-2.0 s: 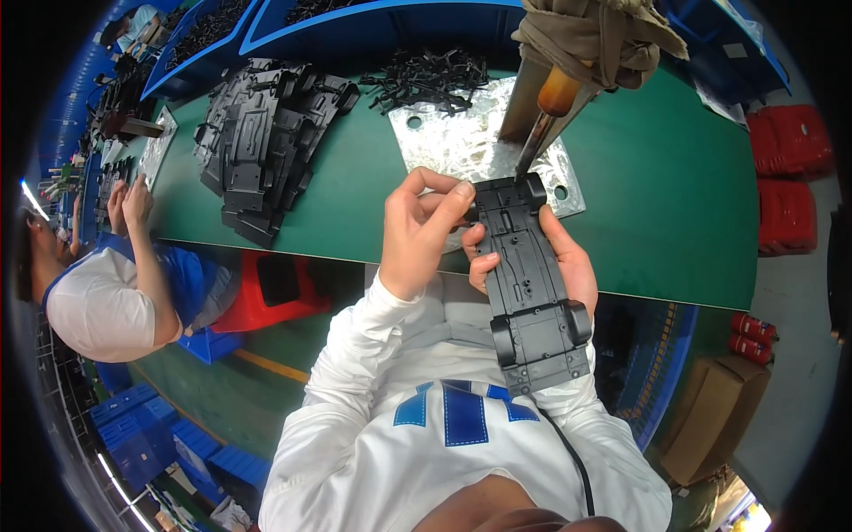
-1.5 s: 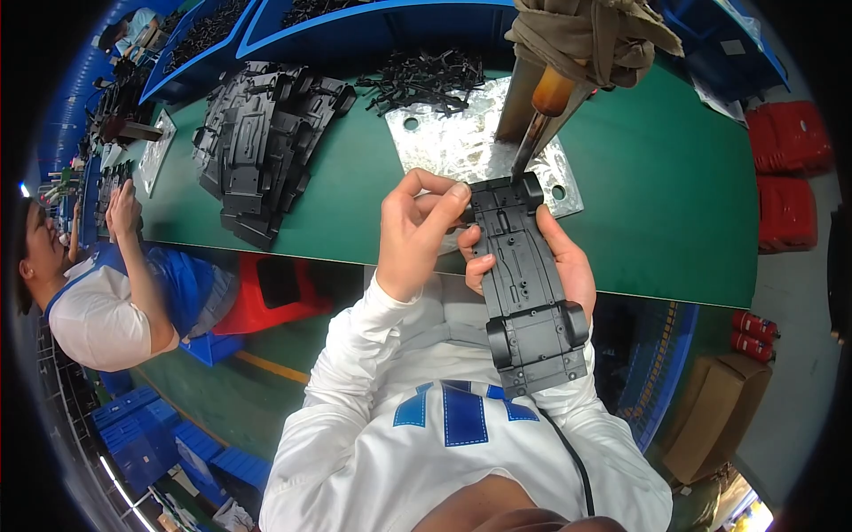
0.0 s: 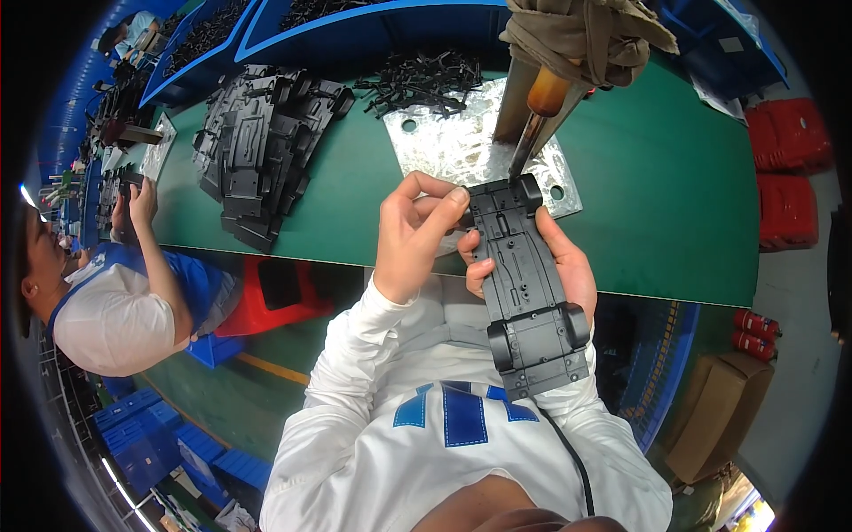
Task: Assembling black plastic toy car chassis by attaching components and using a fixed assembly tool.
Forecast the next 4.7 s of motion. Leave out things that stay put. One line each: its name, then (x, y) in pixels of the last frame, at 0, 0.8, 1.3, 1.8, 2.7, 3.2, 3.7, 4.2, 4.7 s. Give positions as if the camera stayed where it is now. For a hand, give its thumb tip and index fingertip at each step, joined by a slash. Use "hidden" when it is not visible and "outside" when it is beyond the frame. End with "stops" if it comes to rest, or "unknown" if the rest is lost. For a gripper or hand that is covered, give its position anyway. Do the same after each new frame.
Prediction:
left hand: (460, 196)/(454, 200) (486, 202)/(479, 188) (485, 201)/(481, 185) (489, 206)/(483, 188) (481, 198)/(478, 185) stops

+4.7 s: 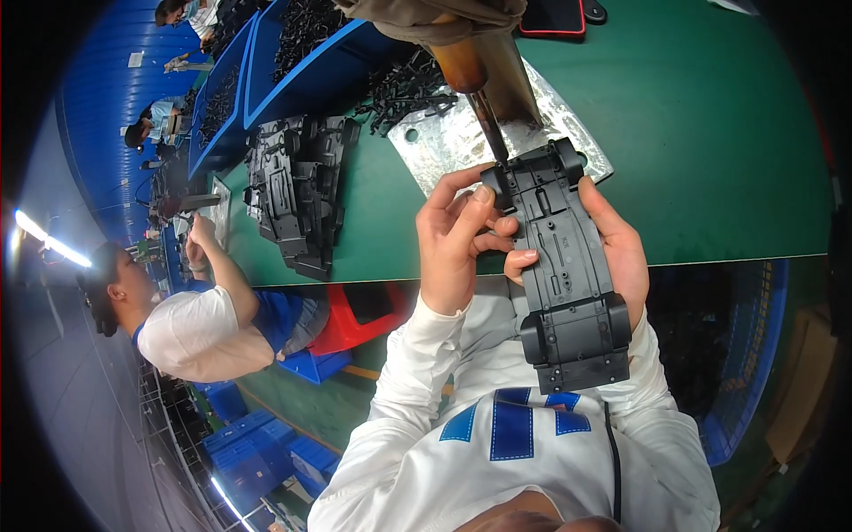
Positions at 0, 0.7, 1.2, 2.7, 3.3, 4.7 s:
right hand: (582, 181)/(520, 174) (582, 180)/(517, 177) (586, 179)/(525, 173) (589, 174)/(525, 174) (590, 173)/(528, 169) (571, 163)/(511, 169)

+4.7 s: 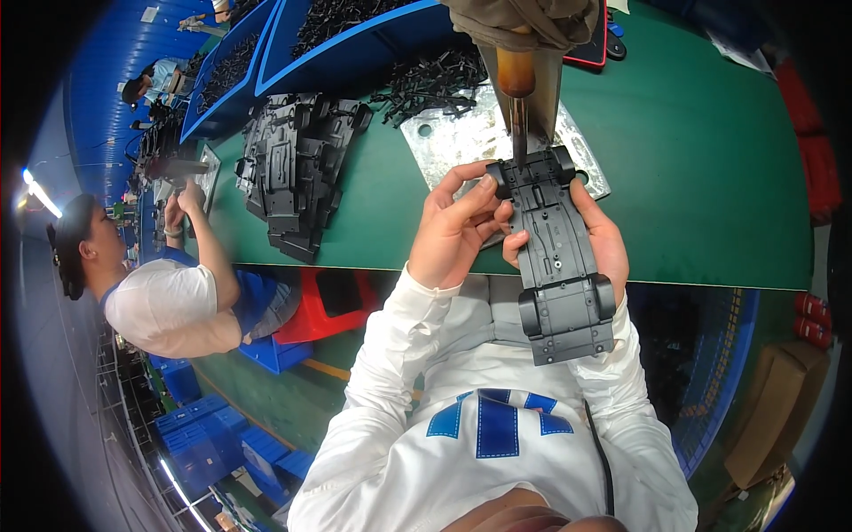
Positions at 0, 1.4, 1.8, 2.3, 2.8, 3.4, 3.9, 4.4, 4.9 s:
black plastic toy car chassis: (554, 250) (557, 232) stops
left hand: (486, 182)/(490, 169) (478, 156)/(493, 148) (485, 162)/(493, 153) stops
right hand: (576, 180)/(521, 176) (578, 163)/(526, 157) (577, 163)/(526, 156) (577, 162)/(527, 153) stops

